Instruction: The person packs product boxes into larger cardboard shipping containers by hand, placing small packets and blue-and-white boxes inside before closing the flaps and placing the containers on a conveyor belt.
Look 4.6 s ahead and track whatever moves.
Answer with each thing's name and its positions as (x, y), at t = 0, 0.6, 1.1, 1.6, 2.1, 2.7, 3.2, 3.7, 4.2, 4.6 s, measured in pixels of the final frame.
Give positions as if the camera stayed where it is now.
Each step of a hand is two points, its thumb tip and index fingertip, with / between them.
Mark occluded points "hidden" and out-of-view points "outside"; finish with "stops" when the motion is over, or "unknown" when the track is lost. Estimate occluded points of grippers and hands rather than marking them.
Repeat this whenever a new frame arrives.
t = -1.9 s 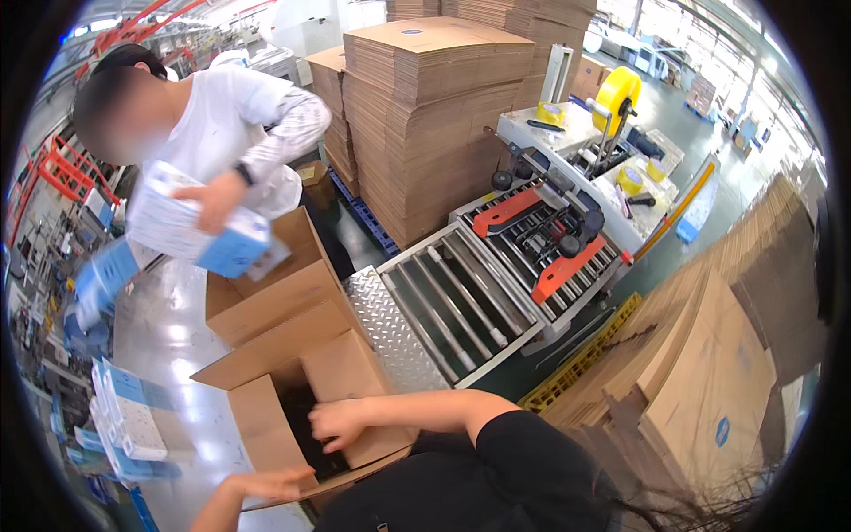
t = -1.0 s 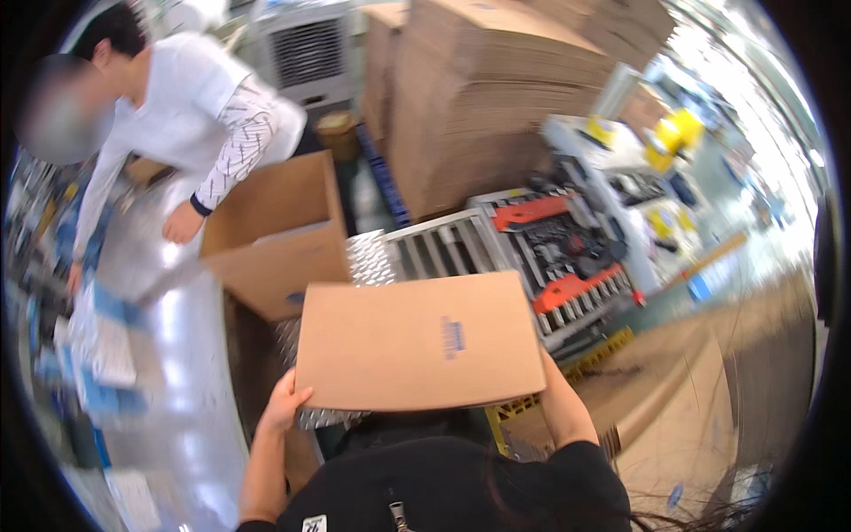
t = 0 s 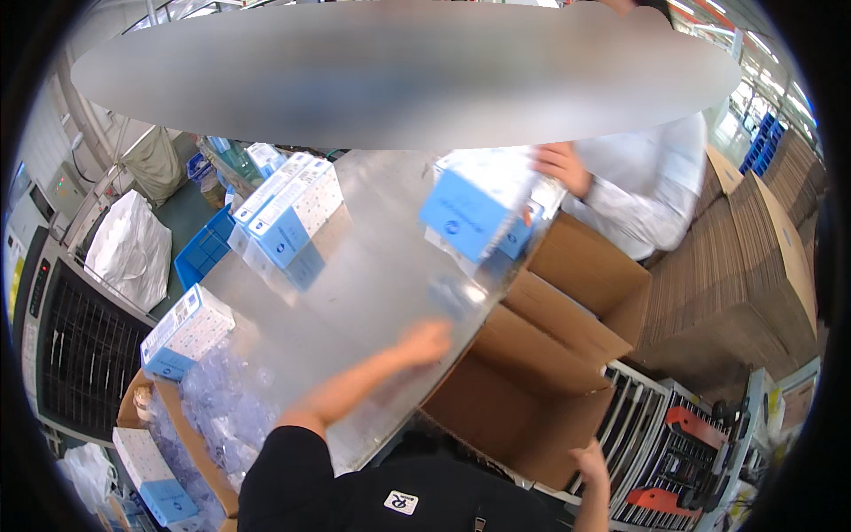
blue-and-white product box: (270, 190) (307, 207) (366, 279) (488, 300) (468, 434) (497, 440) stops
blue-and-white product box: (296, 213) (330, 240) (419, 328) (664, 395) (636, 382) (514, 408) stops
blue-and-white product box: hidden hidden hidden hidden hidden (279, 156) (312, 196) (356, 265) (382, 314) (373, 307)
left hand: (446, 342)/(446, 328) (306, 213)/(301, 222) (364, 289)/(367, 242) (420, 320)/(426, 266) (451, 441)/(460, 431) (379, 345)/(379, 330) (342, 190)/(332, 180) (401, 331)/(397, 312) (412, 401)/(413, 380) (407, 365)/(410, 334)
right hand: (572, 453)/(574, 435) (462, 352)/(467, 315) (404, 354)/(373, 345) (677, 435)/(683, 408) (596, 448)/(630, 406) (488, 415)/(488, 399) (549, 372)/(550, 357) (550, 383)/(555, 362) (558, 397)/(564, 370) (559, 399)/(567, 369)

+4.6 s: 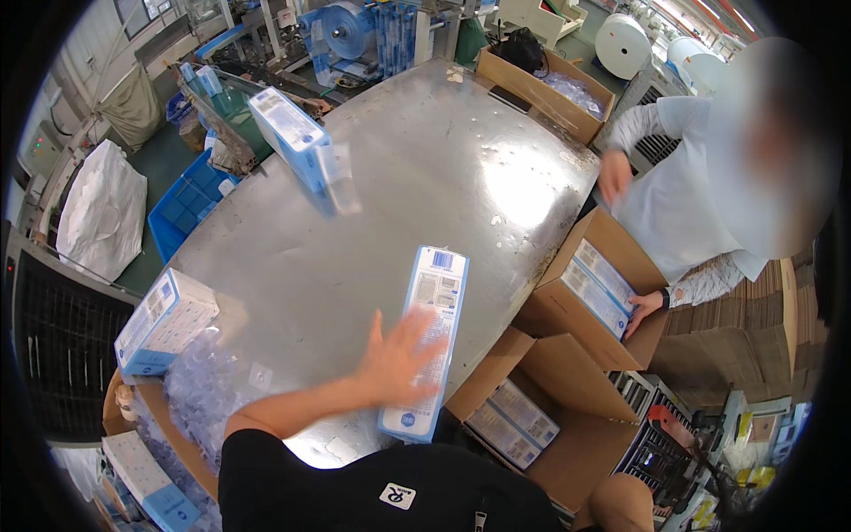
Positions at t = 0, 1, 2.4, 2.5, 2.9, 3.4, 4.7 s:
blue-and-white product box: (424, 342) (437, 351) (559, 407) (541, 396) (531, 388) (535, 391) (551, 395)
blue-and-white product box: (290, 137) (344, 298) (512, 450) stops
small clear plastic packet: hidden hidden hidden hidden hidden (203, 362) (525, 429)
left hand: (433, 377)/(437, 340) (349, 323)/(348, 272) (498, 424)/(503, 407) (501, 432)/(495, 414) (299, 384)/(291, 367) (216, 366)/(208, 349) (523, 412)/(522, 414)
right hand: (588, 421)/(600, 393) (448, 341)/(405, 339) (560, 428)/(553, 407) (541, 419)/(536, 398) (525, 422)/(533, 392) (531, 414)/(532, 398) (541, 429)/(531, 427)

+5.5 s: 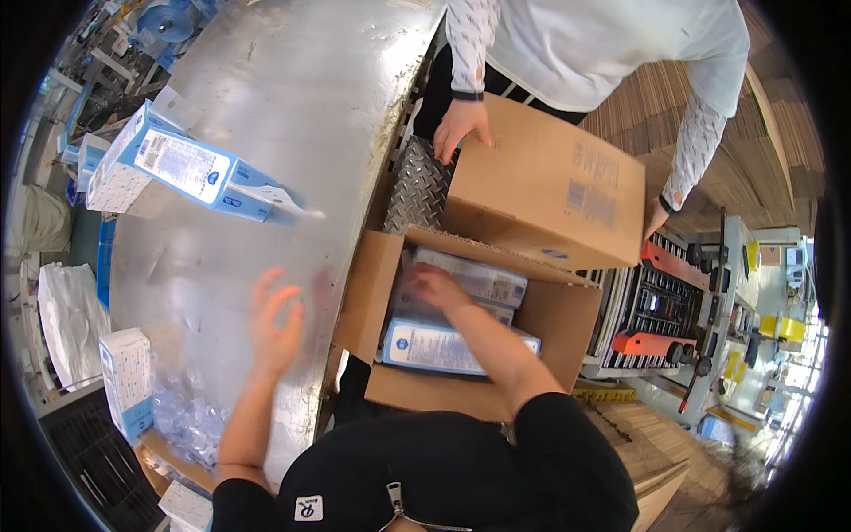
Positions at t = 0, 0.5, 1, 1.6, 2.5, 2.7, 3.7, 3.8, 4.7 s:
brown cardboard shipping carton: (465, 323) (465, 323) (465, 323) (465, 323) (465, 323) (465, 323) (524, 336) (518, 336) (673, 301)
blue-and-white product box: (199, 173) (240, 198) (271, 234) (573, 215) (517, 295) (492, 280) (548, 298) hidden hidden
blue-and-white product box: (126, 160) (126, 160) (171, 208) (201, 271) (446, 340) (477, 324) (541, 315) hidden hidden
left hand: (296, 304)/(292, 280) (264, 246)/(260, 218) (164, 231)/(139, 212) (205, 294)/(224, 253) (445, 323)/(451, 321) (428, 338)/(452, 325) (529, 290)/(544, 263) (483, 315)/(495, 286) (629, 269)/(618, 240)
right hand: (417, 268)/(413, 265) (409, 268)/(434, 247) (343, 286)/(301, 282) (605, 340)/(590, 259) (549, 383)/(577, 338) (510, 339)/(520, 304) (547, 345)/(586, 335) (548, 341)/(582, 332) (667, 289)/(671, 276)

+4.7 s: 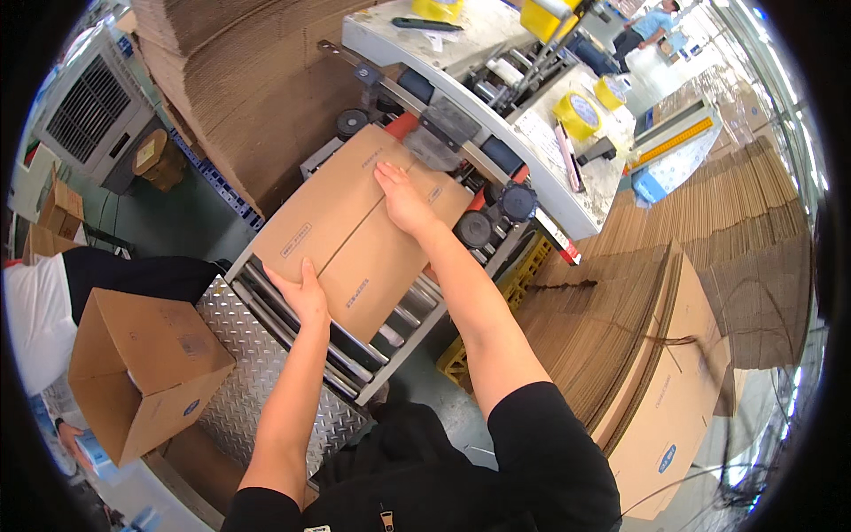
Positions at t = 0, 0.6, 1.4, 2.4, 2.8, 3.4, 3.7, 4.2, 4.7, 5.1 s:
brown cardboard shipping carton: (359, 233) (411, 239) (411, 239) hidden hidden hidden hidden hidden hidden hidden
brown cardboard shipping carton: (672, 386) (672, 386) (505, 527) outside outside (262, 448) (276, 438) (263, 491) (222, 460) (238, 435)
left hand: (305, 263)/(266, 259) (354, 396)/(346, 379) (356, 492)/(364, 482) outside outside (231, 469)/(247, 453) (263, 528)/(247, 502) (244, 508)/(211, 492) (207, 491)/(209, 488) (122, 508)/(120, 509)
right hand: (383, 192)/(374, 173) (525, 460)/(557, 437) outside outside/(305, 529) (265, 510)/(260, 499) (336, 415)/(319, 375) (415, 334)/(386, 338) (326, 411)/(306, 371) (282, 409)/(270, 387) (236, 409)/(227, 382)

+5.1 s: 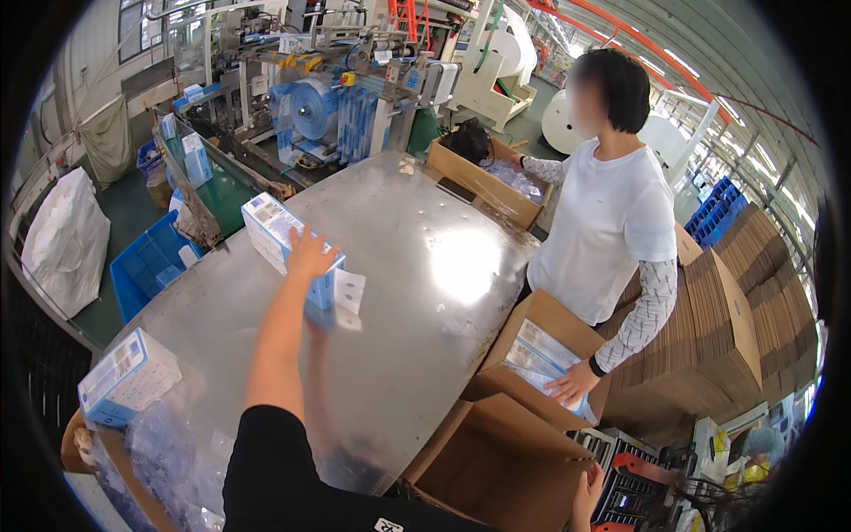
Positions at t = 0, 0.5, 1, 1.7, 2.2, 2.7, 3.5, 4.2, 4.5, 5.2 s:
blue-and-white product box: (290, 246) (331, 394) (366, 412) (606, 453) (614, 476) (465, 471) (474, 475) stops
blue-and-white product box: (195, 160) (195, 160) (271, 247) (434, 399) (457, 502) (451, 498) (451, 498) (451, 498) (451, 498) hidden
blue-and-white product box: hidden (164, 147) (164, 147) (164, 147) (164, 147) (164, 147) (407, 418) (413, 425) (432, 462) (617, 501)
blue-and-white product box: hidden hidden hidden hidden hidden (248, 179) (248, 179) (370, 366) (402, 388) (475, 512)
left hand: (338, 256)/(323, 241) (367, 416)/(377, 402) (319, 270)/(312, 263) (386, 390)/(400, 348) (432, 501)/(443, 481) (427, 438)/(438, 422) (360, 391)/(362, 375) (309, 388)/(321, 376) (380, 385)/(398, 339) (455, 518)/(474, 504)
right hand: (577, 475)/(588, 465) (424, 428)/(390, 398) (421, 436)/(391, 402) (562, 504)/(589, 460) (594, 514)/(595, 494) (463, 491)/(456, 465) (429, 420)/(393, 397) (408, 437)/(378, 408) (422, 467)/(404, 440) (594, 527)/(585, 511)

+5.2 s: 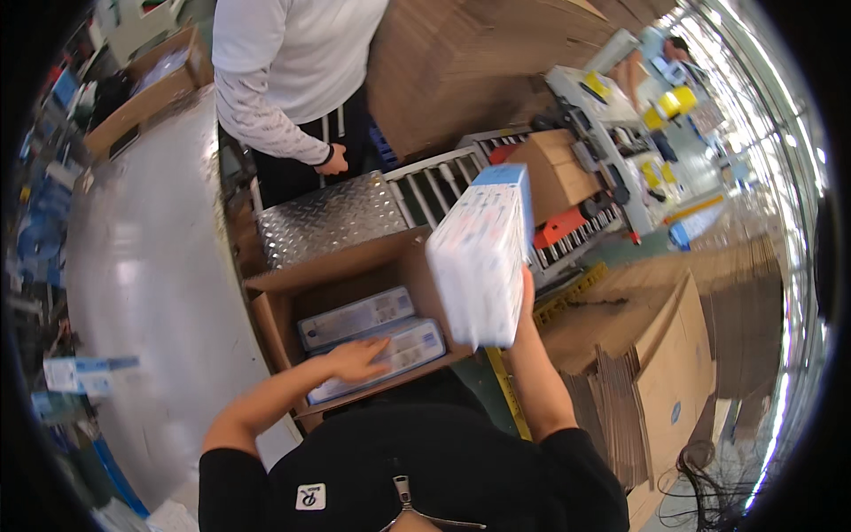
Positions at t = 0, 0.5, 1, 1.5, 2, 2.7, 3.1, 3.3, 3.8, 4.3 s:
blue-and-white product box: (481, 255) (348, 291) (354, 287) (345, 294) stops
small clear plastic packet: hidden hidden outside (247, 445) (325, 360) hidden hidden hidden hidden hidden
blue-and-white product box: (80, 375) (80, 375) (80, 375) (80, 375) (80, 375) (147, 341) (230, 347) (230, 347) (257, 398) (270, 392)
blue-and-white product box: hidden hidden hidden hidden hidden hidden (86, 357) (99, 359) (166, 396) (179, 388)
left hand: (383, 369)/(387, 337) (368, 346)/(359, 344) (239, 528)/(230, 525) (254, 445)/(251, 444) (308, 353)/(310, 347) (186, 367)/(173, 355) (79, 324)/(72, 330) (114, 331)/(116, 332) (193, 412)/(181, 403) (207, 439)/(165, 394)
right hand: (519, 268)/(491, 255) (387, 303)/(359, 291) (371, 289)/(364, 272) (329, 345)/(317, 338) (330, 363)/(331, 360) (312, 330)/(314, 326) (317, 329)/(314, 318) (307, 327)/(293, 320) (265, 427)/(245, 443) (325, 370)/(285, 338)

